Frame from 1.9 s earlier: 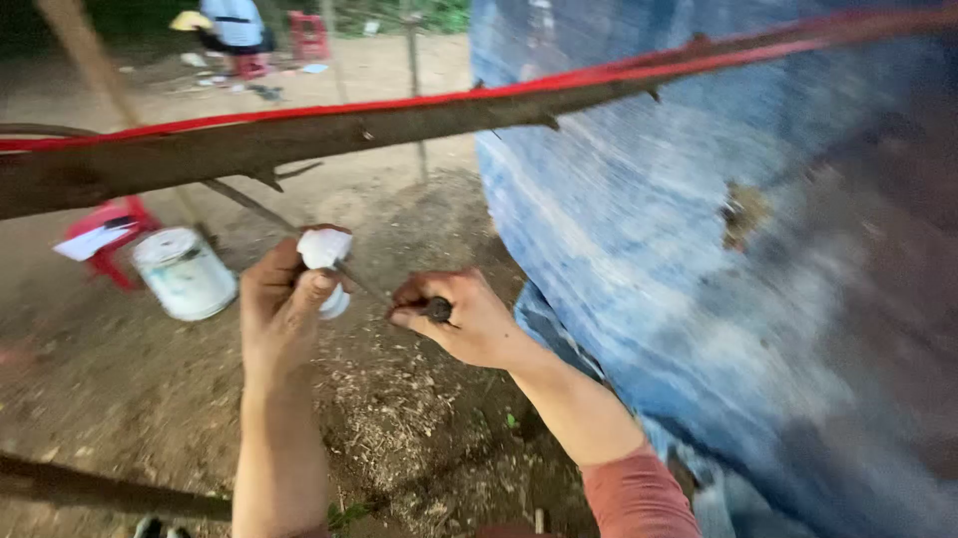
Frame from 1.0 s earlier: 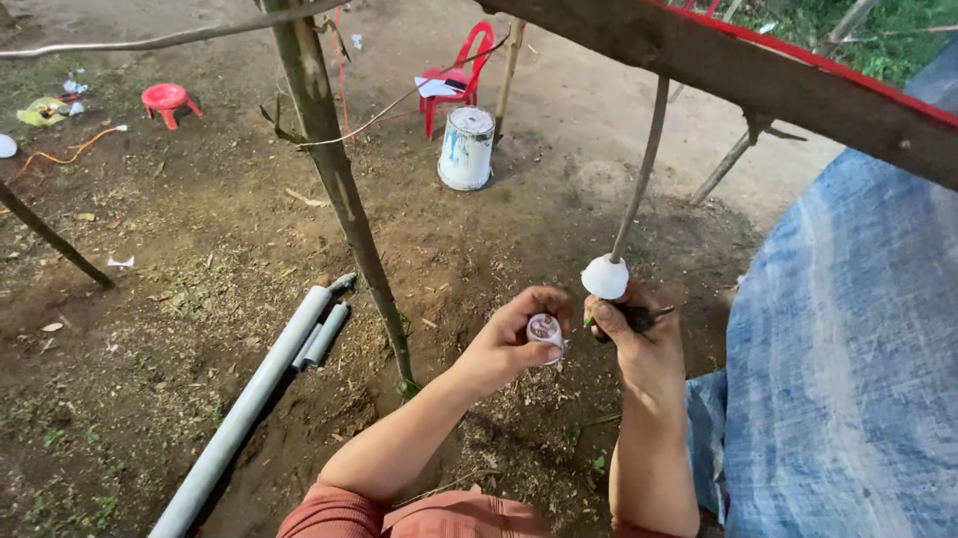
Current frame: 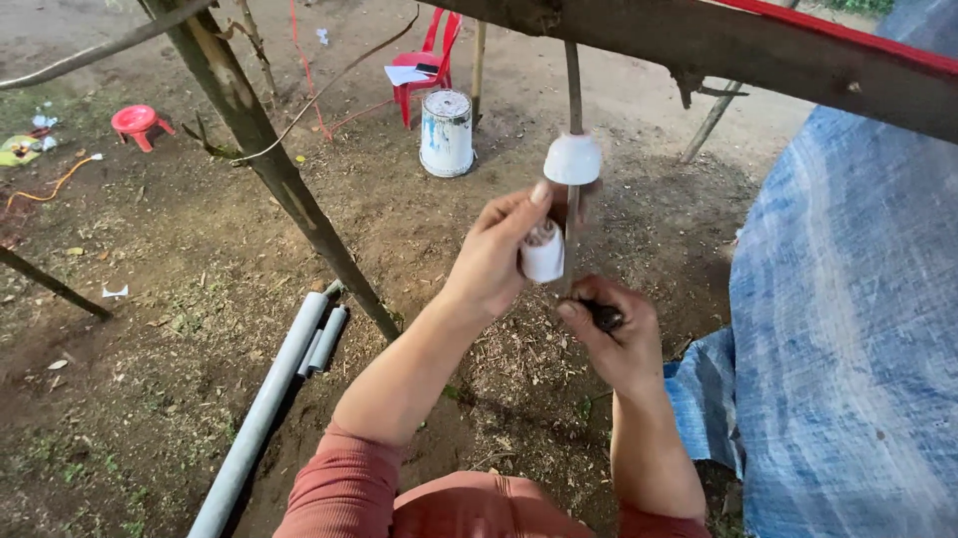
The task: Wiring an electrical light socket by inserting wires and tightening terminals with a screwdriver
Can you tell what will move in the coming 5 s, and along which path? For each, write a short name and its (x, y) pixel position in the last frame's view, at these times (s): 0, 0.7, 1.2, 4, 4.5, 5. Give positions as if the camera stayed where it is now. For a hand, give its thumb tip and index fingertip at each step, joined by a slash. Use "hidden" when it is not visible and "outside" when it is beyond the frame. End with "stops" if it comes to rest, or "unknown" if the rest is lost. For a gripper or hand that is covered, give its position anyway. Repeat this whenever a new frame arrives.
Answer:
white light socket body: (542, 253) (531, 307) (530, 276) hidden (526, 325) (507, 362)
white socket cap: (572, 158) (571, 216) (572, 242) hidden hidden hidden
black-handled screwdriver: (602, 315) (618, 330) (623, 330) hidden (616, 339) (592, 326)
grey cable with red and green wires: (573, 131) (584, 163) (589, 162) (685, 114) (590, 190) (590, 194)
left hand: (547, 188)/(569, 203) (569, 284)/(574, 278) (575, 280)/(581, 269) (673, 157)/(672, 164) (562, 344)/(567, 321) (543, 357)/(549, 334)
right hand: (558, 308)/(572, 315) (569, 324)/(576, 327) (580, 313)/(587, 307) unknown

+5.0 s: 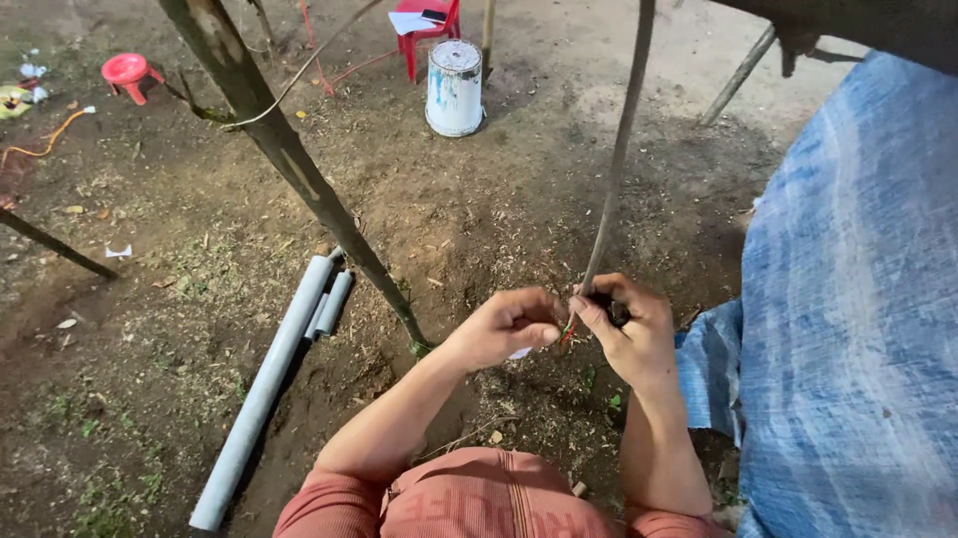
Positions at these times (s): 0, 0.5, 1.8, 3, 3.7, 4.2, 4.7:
white light socket body: (519, 345) hidden (499, 332) (523, 342) (513, 340) (510, 328) (513, 325)
black-handled screwdriver: (614, 311) (613, 309) (593, 357) (592, 352) (591, 342) stops
grey cable with red and green wires: (618, 164) (612, 168) (652, 167) (649, 163) (649, 153) stops
left hand: (558, 341)/(565, 316) (548, 328)/(552, 331) (536, 353)/(540, 339) (520, 361)/(520, 281) (510, 323)/(532, 312) (505, 302)/(516, 291) (518, 311)/(518, 304)
right hand: (576, 300)/(577, 300) (573, 303)/(577, 304) (568, 336)/(560, 329) (556, 322)/(558, 322) (554, 312)/(557, 312) stops

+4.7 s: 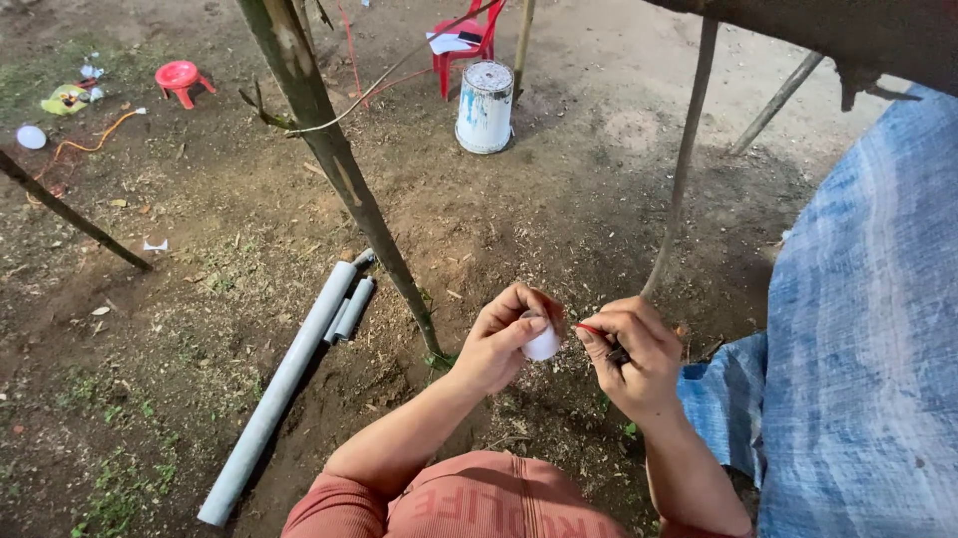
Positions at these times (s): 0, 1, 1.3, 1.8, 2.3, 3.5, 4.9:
white light socket body: (539, 338) (531, 335) (534, 347) (537, 328) (521, 326) (532, 319) (536, 319)
left hand: (545, 324)/(544, 318) (557, 328)/(551, 330) (552, 322)/(554, 325) (542, 343)/(524, 293) (553, 334)/(558, 312) (541, 343)/(530, 292) (547, 337)/(521, 283)

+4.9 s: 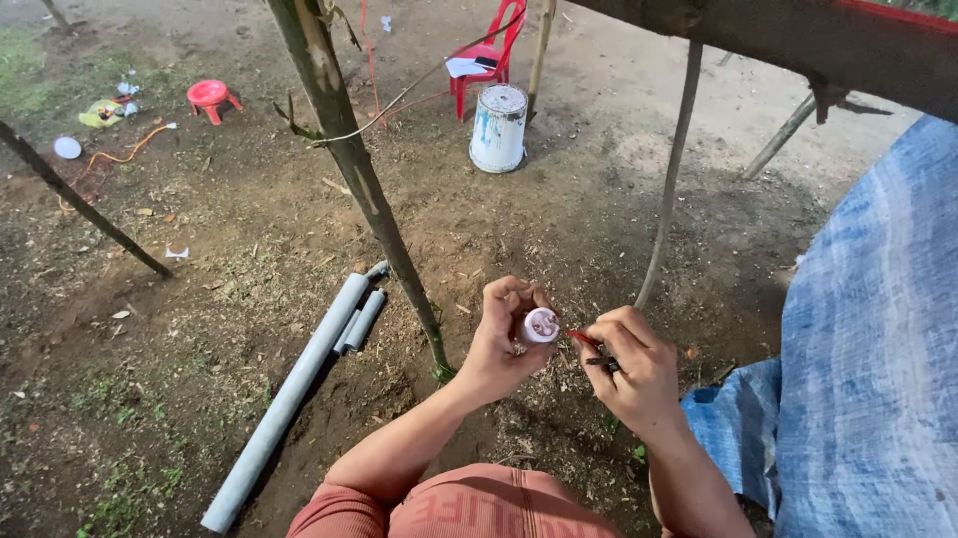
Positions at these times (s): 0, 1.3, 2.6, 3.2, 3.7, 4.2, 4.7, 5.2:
white light socket body: (539, 326) (543, 335) (539, 335) (527, 322) (522, 335) (532, 381) (522, 367) (528, 390)
black-handled screwdriver: (606, 362) (609, 366) (608, 365) (616, 369) (619, 372) (603, 395) (614, 398) (608, 402)
left hand: (549, 344)/(525, 290) (557, 359)/(528, 287) (556, 352)/(525, 295) (538, 339)/(534, 299) (558, 350)/(563, 341) (558, 364)/(561, 360) (559, 370)/(561, 362) (556, 365)/(557, 371)
right hand: (576, 336)/(587, 346) (581, 339)/(587, 348) (579, 345)/(588, 353) (582, 344)/(590, 352) (584, 353)/(586, 359) (608, 374)/(583, 369) (600, 378)/(585, 374) (620, 374)/(586, 368)

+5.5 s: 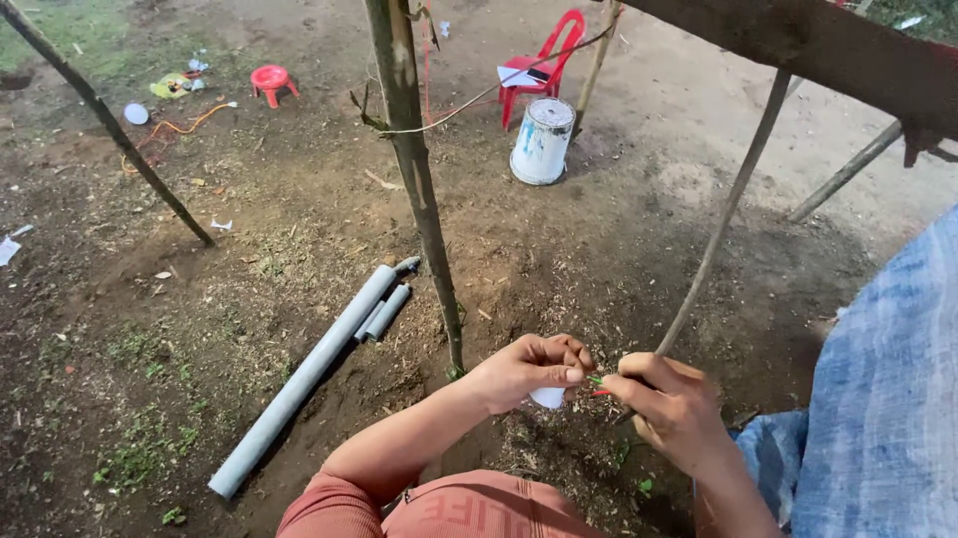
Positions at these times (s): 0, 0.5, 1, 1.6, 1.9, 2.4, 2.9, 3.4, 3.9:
white light socket body: (548, 393) (558, 395) (556, 389) (566, 368) (565, 356) stops
black-handled screwdriver: (626, 415) (629, 418) (629, 418) (647, 425) (642, 416) (637, 402) (630, 399) stops
grey cable with red and green wires: (726, 217) (725, 219) (728, 222) (746, 222) (746, 242) (747, 231) (742, 228) stops
left hand: (580, 376)/(577, 382) (584, 378)/(580, 381) (583, 373)/(582, 382) (567, 387)/(573, 333) (564, 374)/(556, 315) (565, 376)/(549, 315) stops
right hand: (644, 400)/(607, 381) (621, 385)/(605, 379) (618, 386)/(605, 377) (622, 393)/(615, 383) (612, 383)/(609, 378) (607, 369)/(608, 363) (603, 365)/(604, 365) stops

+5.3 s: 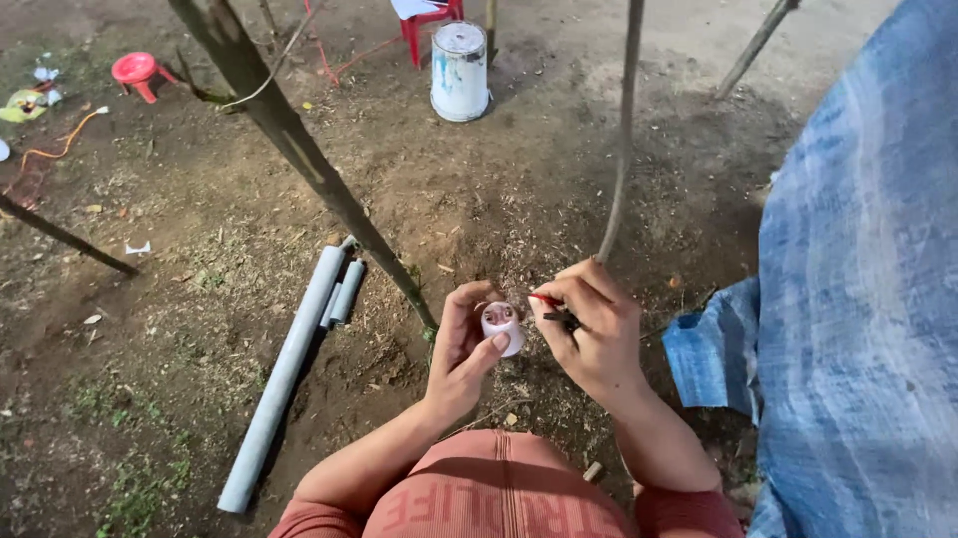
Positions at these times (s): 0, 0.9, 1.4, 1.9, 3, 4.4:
white light socket body: (501, 327) (504, 319) (489, 315) (484, 317) (504, 302) (501, 309)
black-handled screwdriver: (563, 318) (574, 334) stops
grey cable with red and green wires: (624, 149) (629, 141) (630, 133) (626, 132) (641, 125) (640, 120)
left hand: (506, 336)/(490, 287) (504, 327)/(472, 272) (494, 318)/(503, 288) (529, 315)/(528, 311) (510, 321)/(476, 261) (525, 327)/(471, 271)
right hand: (535, 292)/(538, 300) (535, 311)/(537, 312) (538, 304)/(540, 309) (544, 313)/(543, 316) (543, 308)/(544, 307) (537, 302)/(540, 301)

